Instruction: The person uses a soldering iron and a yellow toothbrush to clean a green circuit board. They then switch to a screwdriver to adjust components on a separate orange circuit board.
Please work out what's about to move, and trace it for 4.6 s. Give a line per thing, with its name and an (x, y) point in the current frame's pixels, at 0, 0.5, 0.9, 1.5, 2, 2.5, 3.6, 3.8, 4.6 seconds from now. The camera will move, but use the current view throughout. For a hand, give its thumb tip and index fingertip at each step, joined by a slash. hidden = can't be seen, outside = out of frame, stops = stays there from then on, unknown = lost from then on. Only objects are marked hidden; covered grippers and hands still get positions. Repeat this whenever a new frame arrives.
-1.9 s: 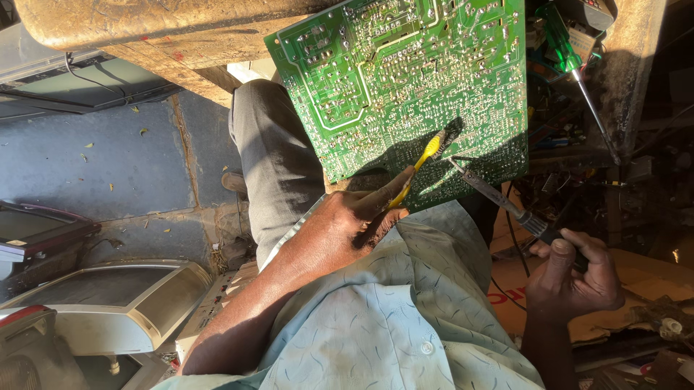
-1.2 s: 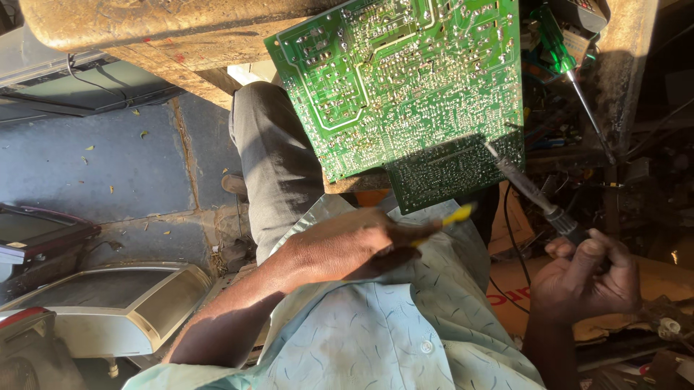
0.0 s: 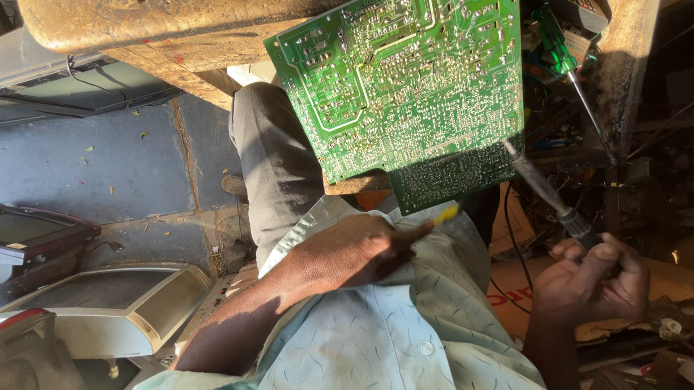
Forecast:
yellow toothbrush: (410, 234) (378, 170) (382, 174) (385, 179) (387, 182) (412, 182) (373, 177) (374, 181) (387, 189)
soldering iron: (567, 214) (522, 218) (523, 215) (522, 218) (522, 217) (521, 215) (521, 218) (518, 218) (516, 221)
left hand: (408, 210)/(416, 164) (381, 193)/(385, 140) (385, 202)/(388, 149) (391, 203)/(395, 150) (391, 206)/(395, 152) (390, 214)/(414, 165) (373, 198)/(382, 146) (378, 199)/(386, 149) (389, 212)/(397, 160)
right hand: (603, 240)/(593, 238) (566, 236)/(558, 236) (566, 235)/(560, 235) (566, 238)/(559, 236) (563, 233)/(560, 234) (558, 229)/(557, 231) (565, 237)/(557, 236) (563, 235)/(555, 235) (553, 241)/(552, 242)

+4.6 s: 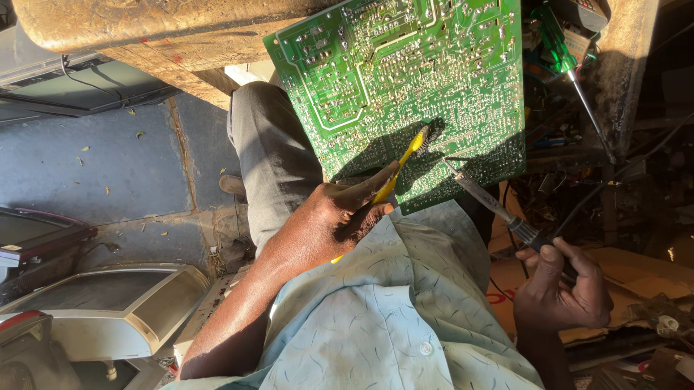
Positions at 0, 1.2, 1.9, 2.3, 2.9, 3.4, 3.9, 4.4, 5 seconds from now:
yellow toothbrush: (386, 191) (401, 204) (371, 168) (373, 170) (399, 189) (413, 188) (407, 188) (376, 181) (394, 190)
soldering iron: (515, 223) (538, 221) (518, 221) (517, 222) (515, 218) (514, 218) (541, 215) (514, 219) (513, 217)
left hand: (388, 214)/(396, 162) (404, 228)/(419, 204) (374, 188)/(372, 140) (377, 192)/(378, 142) (403, 218)/(407, 162) (385, 219)/(416, 172) (383, 217)/(419, 167) (380, 203)/(390, 158) (393, 216)/(405, 163)
right hand: (552, 243)/(551, 244) (582, 245)/(572, 243) (558, 241)/(553, 241) (556, 243)/(554, 241) (552, 234)/(558, 235) (555, 234)/(555, 236) (583, 238)/(573, 238) (554, 238)/(550, 237) (552, 230)/(550, 233)

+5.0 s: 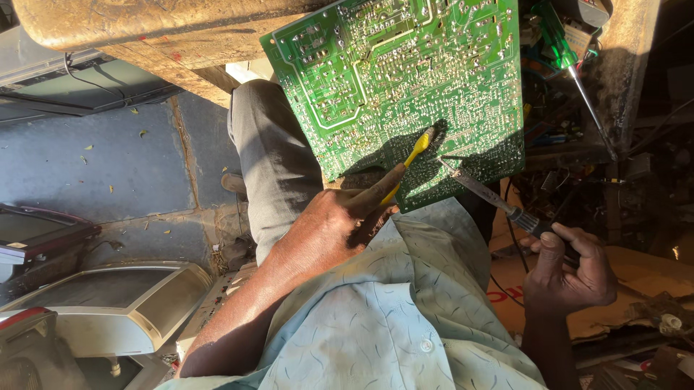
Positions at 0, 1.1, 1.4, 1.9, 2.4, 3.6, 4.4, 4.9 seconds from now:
yellow toothbrush: (393, 188) (382, 193) (374, 179) (389, 188) (412, 189) (380, 189) (406, 188) (401, 218)
soldering iron: (514, 214) (526, 219) (517, 216) (515, 215) (523, 214) (515, 218) (512, 213) (563, 210)
left hand: (392, 215)/(404, 161) (377, 214)/(398, 193) (374, 201)/(382, 149) (390, 212)/(401, 159) (377, 220)/(416, 171) (381, 213)/(391, 165) (367, 218)/(409, 175) (389, 236)/(422, 202)
right hand: (553, 228)/(551, 231) (569, 238)/(559, 237) (560, 235)/(552, 235) (555, 230)/(552, 230) (571, 235)/(564, 233) (555, 236)/(551, 234) (553, 228)/(549, 230) (607, 240)/(595, 239)

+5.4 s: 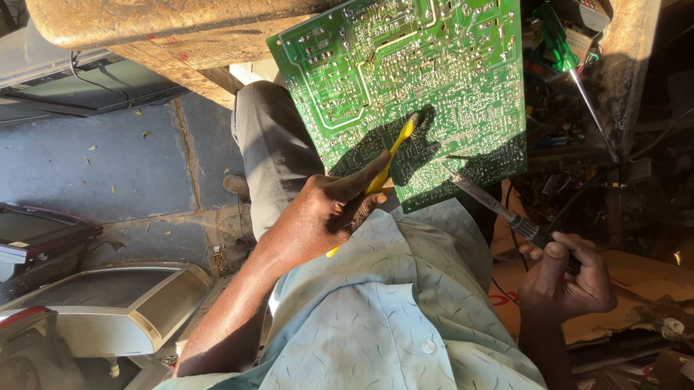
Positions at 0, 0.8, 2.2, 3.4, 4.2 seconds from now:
yellow toothbrush: (378, 180) (402, 189) (376, 185) (404, 211) (382, 191)
left hand: (380, 203)/(388, 150) (391, 220)/(405, 171) (379, 206)/(390, 153) (371, 232)/(411, 190) (376, 215)/(395, 162)
right hand: (557, 238)/(551, 237) (551, 231)/(548, 232) (552, 232)/(546, 233) (571, 241)/(564, 238) (557, 236)/(552, 237)

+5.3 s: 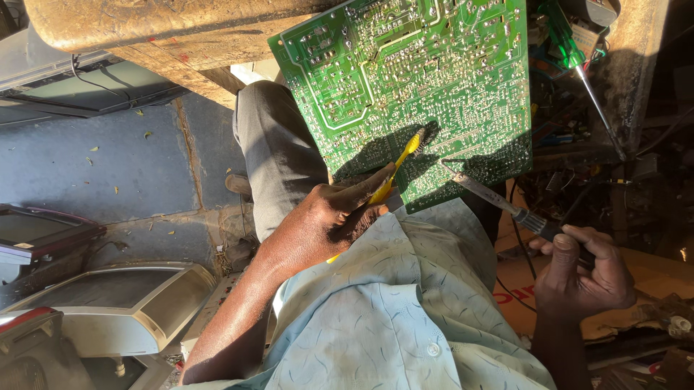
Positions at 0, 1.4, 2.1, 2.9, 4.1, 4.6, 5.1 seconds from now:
yellow toothbrush: (383, 190) (378, 189) (401, 187) (401, 179) (381, 177) (384, 180) (398, 185)
soldering iron: (520, 214) (519, 215) (520, 211) (548, 210) (518, 213) stops
left hand: (382, 217)/(393, 163) (377, 215)/(388, 161) (397, 222)/(407, 171) (378, 213)/(409, 153) (384, 201)/(388, 148) (389, 204)/(393, 149) (393, 220)/(400, 167)
right hand: (565, 231)/(561, 233) (562, 234)/(557, 234) (557, 221)/(558, 225) (589, 235)/(579, 235) (562, 230)/(555, 230) (559, 229)/(562, 229) (553, 227)/(558, 229)

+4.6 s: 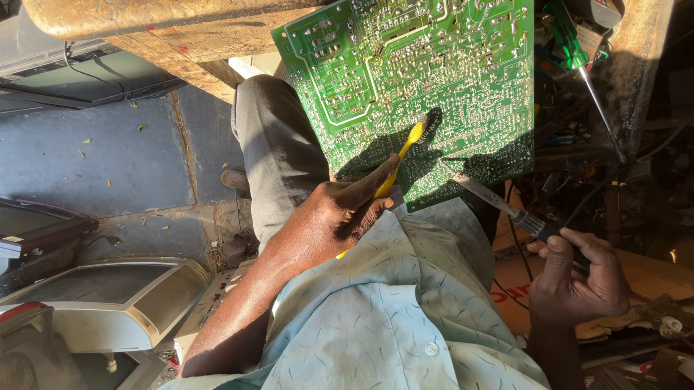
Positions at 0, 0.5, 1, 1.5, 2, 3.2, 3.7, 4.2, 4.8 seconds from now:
yellow toothbrush: (388, 182) (401, 187) (406, 208) (387, 251) (380, 183) (396, 225) (371, 184) (375, 185) (379, 185)
soldering iron: (518, 217) (517, 216) (552, 216) (541, 212) (515, 219) (561, 211) (521, 218) stops
left hand: (392, 206)/(398, 151) (395, 222)/(404, 169) (371, 230)/(416, 187) (365, 258)/(385, 258) (386, 203)/(391, 147) (371, 231)/(418, 208) (369, 206)/(385, 161) (376, 206)/(388, 156) (383, 207)/(391, 152)
right hand: (559, 235)/(562, 235) (553, 232)/(558, 234) (598, 242)/(587, 239) (587, 240)/(577, 237) (559, 237)/(553, 236) (601, 238)/(593, 236) (563, 235)/(557, 235) (560, 237)/(555, 235) (559, 232)/(555, 231)

